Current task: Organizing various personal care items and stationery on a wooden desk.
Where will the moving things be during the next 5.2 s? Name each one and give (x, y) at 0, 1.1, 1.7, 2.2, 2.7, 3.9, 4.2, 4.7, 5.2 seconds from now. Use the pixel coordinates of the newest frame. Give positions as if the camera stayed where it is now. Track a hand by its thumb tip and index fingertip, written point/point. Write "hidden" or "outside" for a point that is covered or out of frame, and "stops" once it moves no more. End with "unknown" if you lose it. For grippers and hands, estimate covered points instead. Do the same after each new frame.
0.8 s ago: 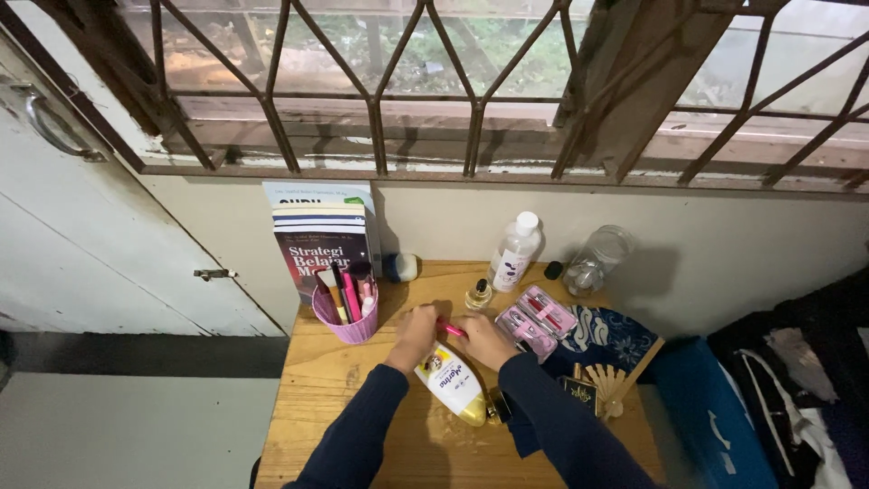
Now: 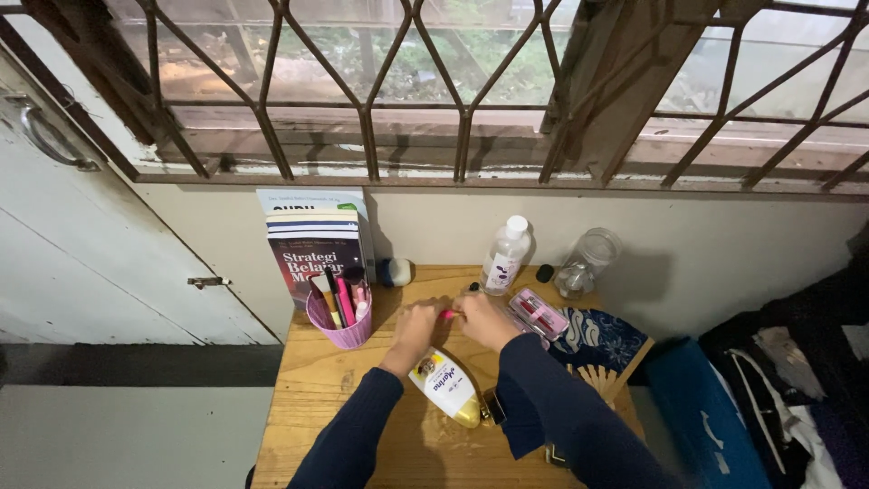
pink cosmetic tube: (449, 315) (439, 302) (398, 259) (325, 289) (327, 305) (329, 307) (332, 308) stops
left hand: (438, 321)/(444, 308) (440, 289)/(438, 281) (394, 233)/(387, 212) (310, 255)/(299, 233) (301, 282)/(291, 263) (318, 292)/(311, 271) (326, 294)/(321, 271) (330, 296)/(327, 270) (336, 285)/(325, 256)
right hand: (460, 319)/(456, 312) (441, 279)/(434, 271) (396, 221)/(392, 211) (313, 243)/(308, 235) (298, 272)/(294, 265) (325, 277)/(325, 275) (334, 277)/(335, 276) (338, 276)/(340, 275) (338, 264)/(338, 264)

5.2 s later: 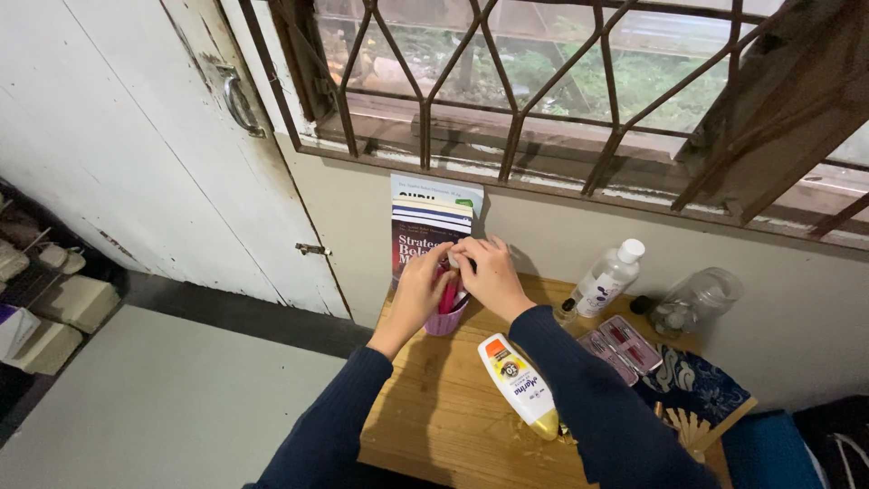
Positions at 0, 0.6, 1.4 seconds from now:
left hand: (451, 273)/(448, 244) (443, 282)/(441, 250) (479, 268)/(477, 237)
right hand: (458, 254)/(457, 254) (453, 271)/(447, 254) (493, 259)/(495, 246)

